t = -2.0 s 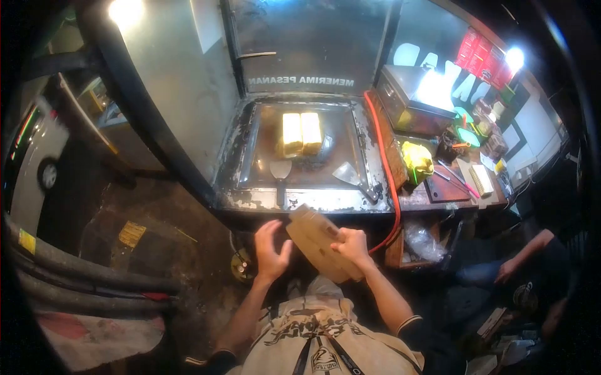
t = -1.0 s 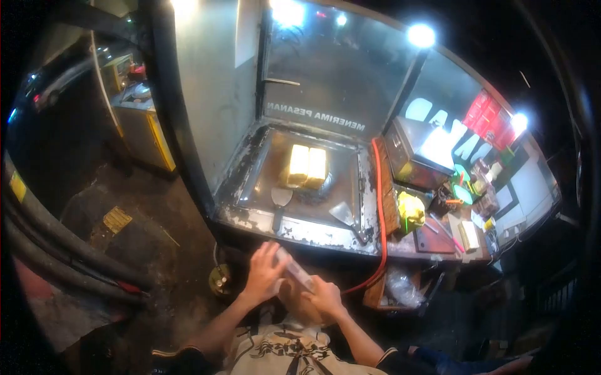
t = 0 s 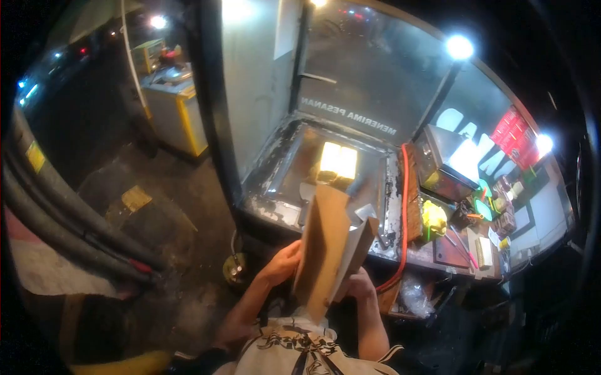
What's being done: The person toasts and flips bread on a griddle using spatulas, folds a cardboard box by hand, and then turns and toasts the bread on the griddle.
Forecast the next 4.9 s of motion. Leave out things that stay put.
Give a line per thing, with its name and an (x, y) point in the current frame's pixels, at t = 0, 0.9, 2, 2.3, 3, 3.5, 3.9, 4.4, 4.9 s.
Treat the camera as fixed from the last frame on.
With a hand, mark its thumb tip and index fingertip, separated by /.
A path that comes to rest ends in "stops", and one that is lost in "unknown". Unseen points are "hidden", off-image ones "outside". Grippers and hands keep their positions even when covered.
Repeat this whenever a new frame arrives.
brown cardboard box: (331, 253) (316, 295) (313, 299) (328, 296) (263, 278) (248, 302) (243, 289) (249, 280) (251, 276)
left hand: (304, 251)/(312, 241) (310, 290)/(309, 286) (295, 296)/(291, 291) (315, 295)/(312, 289) (242, 288)/(252, 290) (215, 315)/(221, 306) (221, 308)/(221, 299) (221, 299)/(220, 292) (223, 299)/(229, 295)
right hand: (345, 282)/(335, 263) (327, 286)/(329, 285) (335, 297)/(336, 294) (341, 291)/(342, 287) (256, 301)/(256, 292) (279, 314)/(272, 309) (294, 297)/(294, 302) (263, 290)/(264, 291) (283, 286)/(282, 285)

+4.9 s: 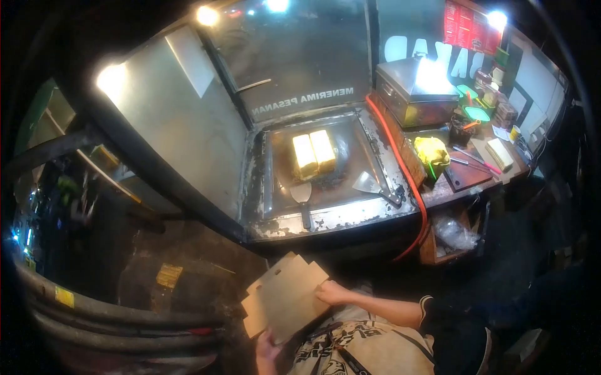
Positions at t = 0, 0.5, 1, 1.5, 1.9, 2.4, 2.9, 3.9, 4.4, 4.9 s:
brown cardboard box: (284, 297) (276, 287) (300, 286) (326, 259) (327, 242) (343, 204) (383, 181) (404, 183) (427, 159) (475, 74)
left hand: (270, 329)/(275, 322) (293, 321)/(286, 326) (259, 308)/(265, 299) (266, 295)/(272, 285) (291, 271)/(294, 264) (328, 229)/(324, 227) (363, 217)/(352, 185) (385, 196)/(377, 193) (417, 163)/(406, 155) (470, 40)/(466, 36)
right hand: (316, 293)/(316, 291) (325, 275)/(318, 278) (331, 282)/(323, 278) (360, 280)/(352, 267) (370, 274)/(359, 257) (404, 202)/(393, 199) (412, 189)/(404, 189) (438, 180)/(431, 176) (451, 156)/(444, 152) (498, 138)/(488, 120)

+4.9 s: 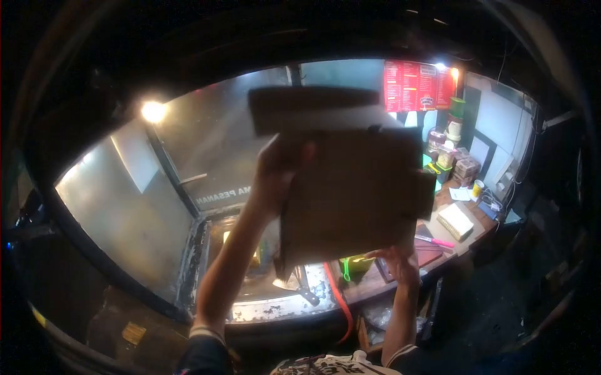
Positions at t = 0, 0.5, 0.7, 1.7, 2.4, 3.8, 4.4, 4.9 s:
brown cardboard box: (346, 183) (368, 43) hidden hidden hidden hidden hidden hidden
black-handled metal spatula with rounded corners: hidden hidden hidden (218, 288) (204, 253) (204, 277) (172, 301) (168, 293)
black-handled metal spatula with triangular blade: (292, 287) (292, 287) (292, 287) (292, 287) (251, 260) (230, 254) (213, 264) (228, 257)
buttered bread loaf: (256, 255) (256, 255) (256, 255) (256, 255) (249, 246) (251, 233) stops
left hand: (310, 150)/(308, 143) (318, 34)/(314, 39) (246, 150)/(251, 144) (225, 315)/(217, 301) (213, 266)/(212, 262) (210, 298)/(213, 299) (179, 324)/(183, 322) (174, 315)/(177, 314)
right hand: (397, 248)/(392, 222) (415, 64)/(413, 58) (398, 49)/(399, 39) (289, 277)/(299, 259) (251, 264)/(257, 264) (236, 260)/(241, 255) (215, 264)/(217, 263) (231, 262)/(234, 258)

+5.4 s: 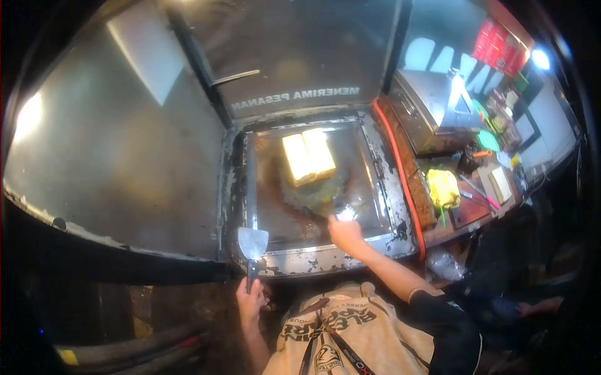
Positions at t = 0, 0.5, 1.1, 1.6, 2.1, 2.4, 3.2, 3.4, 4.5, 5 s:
black-handled metal spatula with rounded corners: (253, 255) (266, 244) (284, 240) (288, 215) (282, 183) (274, 184) (278, 205) (294, 208) (298, 205) (260, 195)
black-handled metal spatula with triangular blade: (315, 216) (330, 198) (369, 204) (363, 164) (364, 174) (348, 191) (357, 202) (368, 216) (338, 214) (367, 197)
buttered bread loaf: (299, 159) (299, 159) (299, 159) (299, 159) (299, 159) (293, 166) (306, 185) (308, 185) (314, 200) (299, 190)
buttered bread loaf: (319, 154) (319, 154) (319, 154) (319, 154) (322, 159) (317, 170) (332, 182) (330, 185) (336, 158) (336, 158)
left hand: (258, 280)/(259, 281) (271, 269)/(272, 272) (287, 263)/(287, 265) (288, 232)/(288, 235) (286, 196)/(276, 188) (272, 204)/(265, 198) (276, 226)/(272, 220) (293, 232)/(287, 225) (291, 225)/(285, 218) (255, 217)/(248, 211)
right hand: (331, 228)/(334, 220) (336, 218)/(336, 209) (382, 206)/(381, 204) (372, 168)/(375, 165) (374, 187)/(372, 187) (362, 203)/(360, 201) (369, 218)/(368, 214) (385, 230)/(383, 227) (351, 226)/(351, 216) (378, 206)/(377, 199)

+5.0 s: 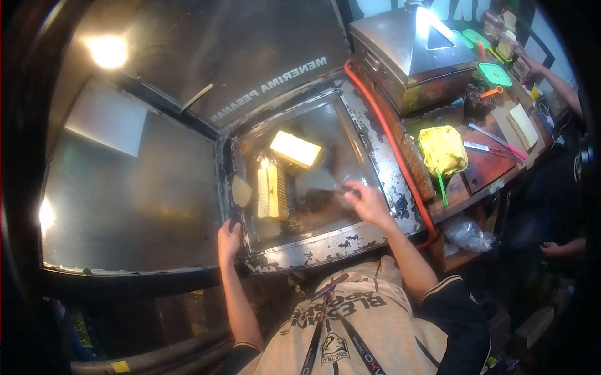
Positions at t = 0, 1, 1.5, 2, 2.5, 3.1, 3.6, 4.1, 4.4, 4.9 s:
black-handled metal spatula with rounded corners: (239, 202) (294, 197) (281, 197) (259, 208) (271, 245) (275, 233) (254, 260) (235, 278) (232, 279) (237, 271)
black-handled metal spatula with triangular blade: (336, 185) (359, 198) (346, 182) (319, 180) (346, 212) (323, 208) hidden hidden hidden (283, 227)
buttered bread loaf: (271, 192) (271, 192) (271, 192) (273, 191) (272, 162) stops
buttered bread loaf: (296, 149) (318, 183) (300, 180) (300, 181) (292, 148) stops
left hand: (238, 224)/(233, 219) (292, 216)/(290, 208) (279, 220)/(277, 214) (263, 230)/(258, 226) (273, 264)/(275, 262) (280, 249)/(283, 250) (264, 278)/(266, 275) (245, 294)/(249, 290) (243, 297)/(246, 294) (244, 291)/(248, 286)
right hand: (347, 194)/(348, 185) (375, 209)/(375, 198) (365, 196)/(367, 184) (331, 189)/(332, 192) (362, 229)/(368, 218) (340, 221)/(342, 207) (242, 185)/(246, 180) (246, 200)/(247, 196) (260, 211)/(262, 208) (293, 245)/(295, 239)

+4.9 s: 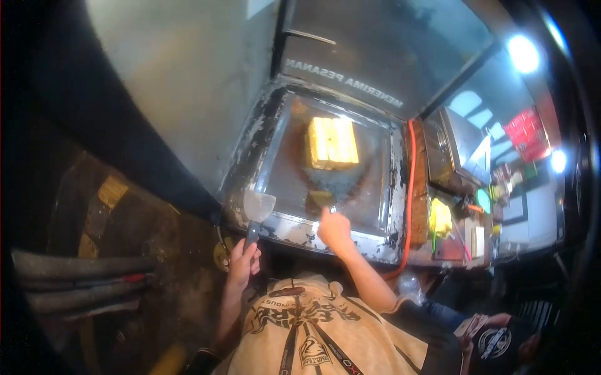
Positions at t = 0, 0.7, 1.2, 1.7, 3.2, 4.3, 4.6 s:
black-handled metal spatula with rounded corners: (256, 217) (264, 215) (286, 205) (311, 205) (325, 207) (269, 211) (262, 207)
black-handled metal spatula with triangular blade: (324, 201) (345, 205) (375, 186) hidden (366, 185) (325, 202) (323, 191)
left hand: (254, 244)/(258, 240) (261, 242)/(264, 239) (283, 231)/(284, 232) (306, 228)/(309, 231) (325, 230)/(323, 231) (270, 238)/(269, 235) (263, 234)/(263, 232)
right hand: (324, 221)/(327, 217) (358, 206)/(361, 204) (389, 188)/(390, 182) (380, 158)/(378, 161) (373, 207)/(374, 198) (337, 209)/(341, 202) (344, 191)/(338, 188)

